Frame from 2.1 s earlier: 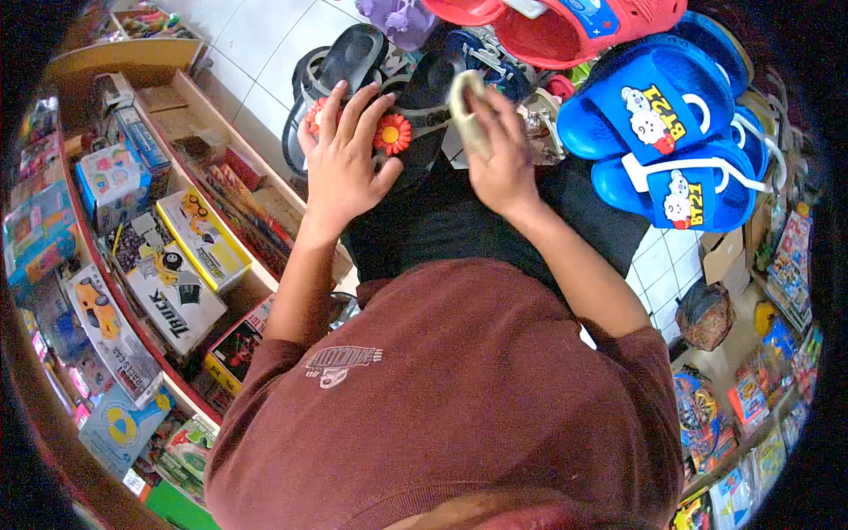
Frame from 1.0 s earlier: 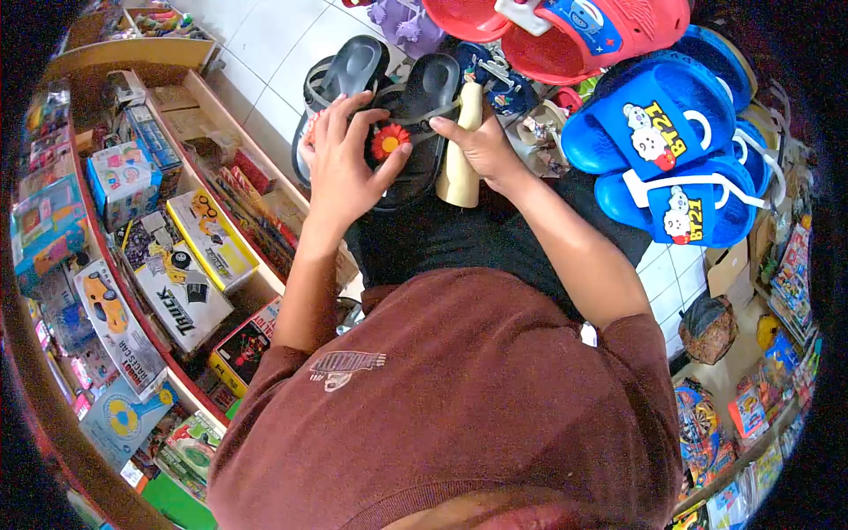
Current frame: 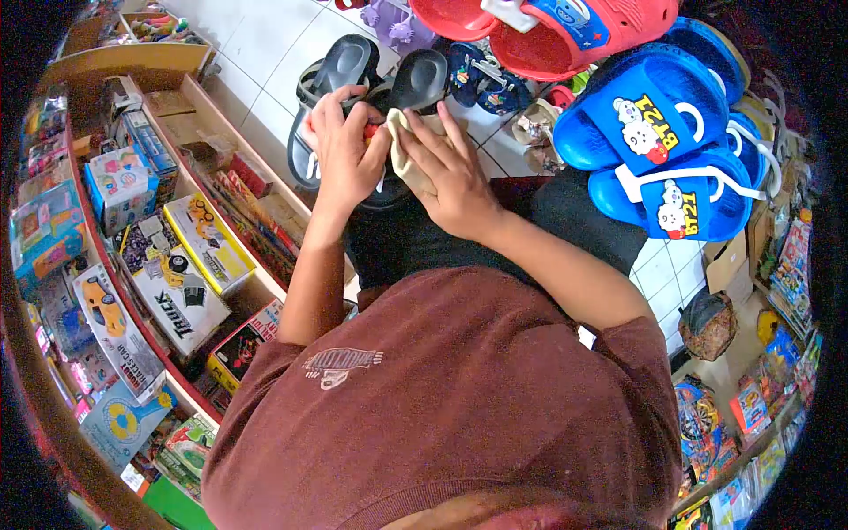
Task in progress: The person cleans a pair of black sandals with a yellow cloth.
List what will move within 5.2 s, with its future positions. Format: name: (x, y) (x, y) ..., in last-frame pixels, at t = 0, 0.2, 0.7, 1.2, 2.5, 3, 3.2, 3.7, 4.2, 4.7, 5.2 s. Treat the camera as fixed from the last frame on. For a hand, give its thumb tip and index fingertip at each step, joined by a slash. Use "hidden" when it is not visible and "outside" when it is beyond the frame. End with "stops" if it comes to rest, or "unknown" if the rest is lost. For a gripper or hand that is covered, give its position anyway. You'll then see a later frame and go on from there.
pair of black flower sandals on white hanger: (371, 122) (374, 121) (361, 120) (355, 124) (370, 126) (367, 122) (362, 117) (361, 114) (365, 108) (367, 120) (354, 129)
pale yellow cloth: (409, 154) (470, 105) (407, 179) (435, 152) (436, 203) (438, 196) (453, 155) (426, 150) (424, 162) (465, 174) (465, 178)
left hand: (386, 128)/(376, 120) (384, 132)/(372, 124) (367, 126)/(354, 123) (340, 118)/(361, 101) (383, 130)/(381, 104) (365, 133)/(361, 105) (364, 130)/(360, 102) (359, 123)/(357, 100) (355, 120)/(363, 95) (389, 127)/(369, 95) (380, 159)/(357, 111)
right hand: (412, 177)/(399, 130) (465, 115)/(477, 74) (437, 195)/(400, 168) (438, 169)/(417, 156) (410, 225)/(384, 193) (427, 216)/(393, 197) (437, 168)/(416, 144) (440, 164)/(411, 145) (440, 179)/(405, 169) (454, 165)/(423, 153) (452, 168)/(423, 152)

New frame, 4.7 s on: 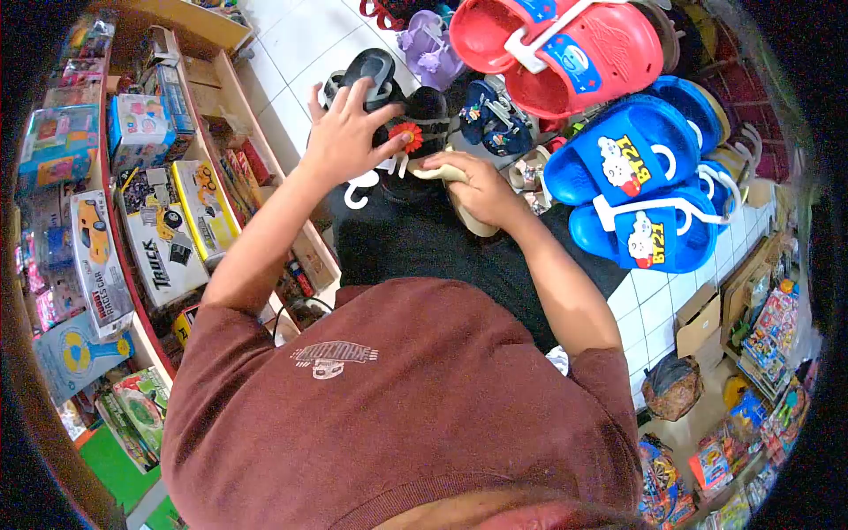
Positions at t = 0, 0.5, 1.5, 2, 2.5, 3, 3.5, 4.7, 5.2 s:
pair of black flower sandals on white hanger: (387, 126) (374, 130) (378, 139) (375, 139) (378, 134) (365, 142) (361, 139) (329, 174) (341, 169)
pale yellow cloth: (461, 192) (461, 196) (437, 176) (445, 166) (413, 192) (446, 144) (429, 158) (395, 147) (405, 152)
left hand: (404, 136)/(394, 105) (390, 161)/(381, 116) (418, 115)/(377, 121) (404, 124)/(378, 123) (404, 123)/(383, 119) (384, 136)/(366, 125) (375, 131)/(361, 121) (344, 156)/(330, 155) (348, 146)/(334, 147)
right hand: (453, 182)/(428, 166) (451, 185)/(428, 165) (454, 190)/(426, 160) (454, 161)/(432, 131) (423, 214)/(401, 189) (466, 143)/(436, 120) (434, 179)/(412, 162) (405, 156)/(379, 139) (403, 162)/(385, 148)

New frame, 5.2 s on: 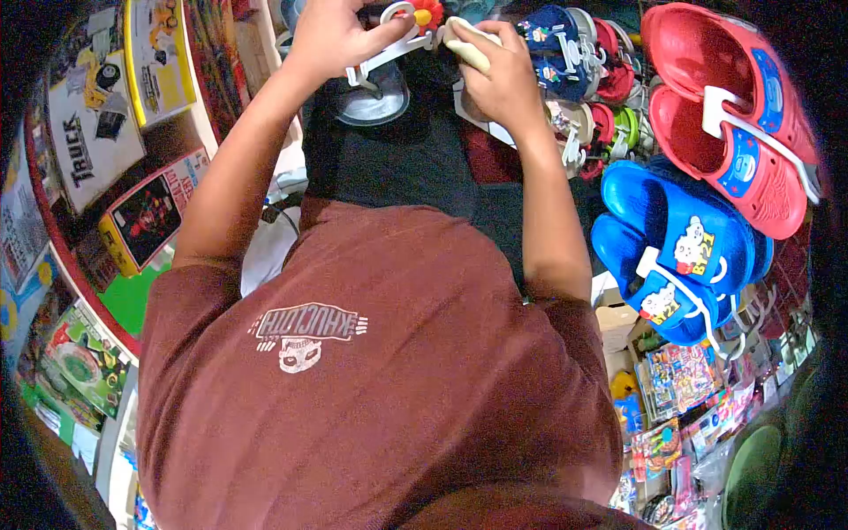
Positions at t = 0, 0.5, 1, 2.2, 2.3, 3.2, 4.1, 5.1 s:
pair of black flower sandals on white hanger: (378, 40) (375, 25) (386, 24) (389, 25) (390, 24) (393, 24) (394, 19) (405, 29)
pale yellow cloth: (470, 53) (468, 74) (491, 82) (431, 104) (449, 131) (435, 119) (440, 129) (507, 34)
left hand: (405, 15)/(378, 7) (412, 19)/(384, 6) (425, 16)/(398, 7) (430, 15)/(404, 3) (432, 13)/(404, 3) (430, 13)/(404, 1) (435, 13)/(404, 5) (424, 22)/(388, 17)
right hand: (461, 63)/(447, 35) (464, 83)/(449, 61) (484, 70)/(467, 54) (437, 119)/(420, 86) (416, 151)/(388, 128) (412, 137)/(405, 118) (393, 163)/(369, 149) (499, 23)/outside

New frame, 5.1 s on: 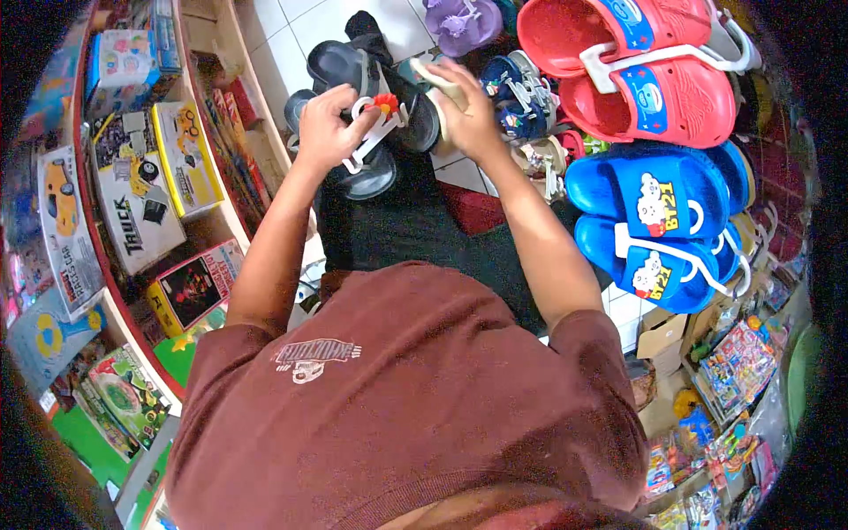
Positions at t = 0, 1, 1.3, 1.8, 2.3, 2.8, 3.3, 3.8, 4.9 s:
pair of black flower sandals on white hanger: (364, 119) (374, 130) (376, 130) (372, 139) (376, 134) (379, 132) (380, 131) (384, 127) (345, 110)
pale yellow cloth: (443, 98) (448, 155) (460, 139) (432, 131) (435, 125) (442, 129) (444, 127) (453, 112) (407, 160)
left hand: (376, 110)/(350, 112) (372, 141)/(346, 128) (370, 139)/(347, 128) (381, 149)/(362, 141) (380, 148)/(365, 137) (373, 144)/(360, 132) (379, 141)/(361, 132) (377, 138)/(361, 132) (364, 86)/(346, 95)
right hand: (434, 91)/(430, 68) (423, 108)/(410, 116) (467, 81)/(437, 85) (418, 100)/(446, 89) (409, 110)/(414, 126) (435, 92)/(412, 103) (444, 89)/(417, 99) (465, 74)/(444, 88) (377, 189)/(378, 166)

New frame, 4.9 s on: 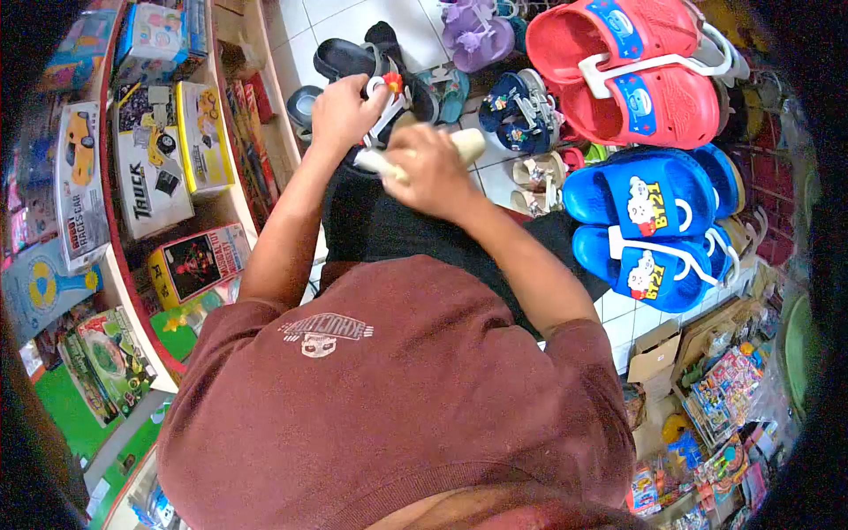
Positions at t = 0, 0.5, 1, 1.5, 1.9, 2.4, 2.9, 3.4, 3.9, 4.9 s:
pair of black flower sandals on white hanger: (363, 106) (354, 111) (359, 112) (355, 112) (357, 114) (363, 106) (344, 109) (355, 107) (356, 107) (361, 102)
pale yellow cloth: (417, 156) (438, 143) (431, 136) (432, 133) (404, 166) (409, 151) (425, 141) (413, 137) (434, 137) (435, 124)
left hand: (384, 85)/(366, 93) (381, 87)/(350, 91) (387, 102)/(389, 73) (391, 94)/(384, 81) (403, 88)/(389, 80) (414, 70)/(391, 67) (380, 92)/(368, 71) (390, 85)/(375, 66) (394, 82)/(377, 65) (395, 76)/(377, 62)
right hand: (387, 181)/(390, 159) (408, 157)/(415, 139) (413, 150)/(415, 130) (425, 125)/(431, 111) (398, 163)/(407, 161) (397, 152)/(408, 140) (414, 115)/(425, 106) (404, 129)/(406, 120) (424, 116)/(430, 108) (429, 109)/(441, 99)

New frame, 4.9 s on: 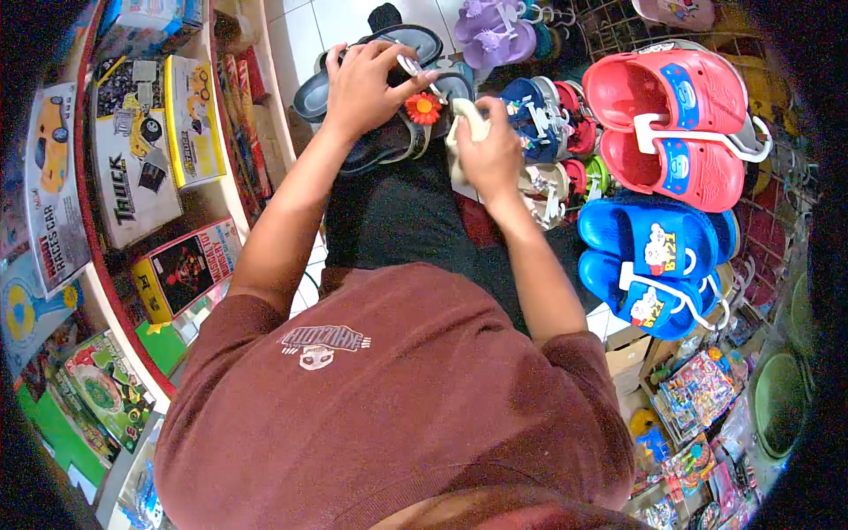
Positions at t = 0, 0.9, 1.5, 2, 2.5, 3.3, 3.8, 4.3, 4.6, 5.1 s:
pair of black flower sandals on white hanger: (387, 101) (391, 99) (399, 110) (377, 115) (367, 123) (391, 134) (390, 131) (392, 129) (381, 127) (394, 116)
pale yellow cloth: (465, 135) (463, 143) (473, 147) (485, 139) (418, 140) (441, 139) (439, 156) (441, 147) (432, 136) (435, 127)
left hand: (431, 79)/(409, 57) (415, 69)/(405, 51) (444, 63)/(407, 51) (416, 35)/(367, 60) (388, 46)/(372, 55) (351, 53)/(337, 74) (371, 49)/(363, 37) (419, 61)/(400, 34) (398, 59)/(384, 41) (412, 52)/(389, 34)
right hand: (462, 119)/(474, 109) (503, 112)/(488, 102) (493, 111)/(486, 99) (501, 112)/(506, 99) (408, 177)/(402, 140) (430, 125)/(429, 94) (417, 140)/(421, 105) (428, 135)/(435, 106) (413, 143)/(410, 110) (448, 140)/(442, 109)

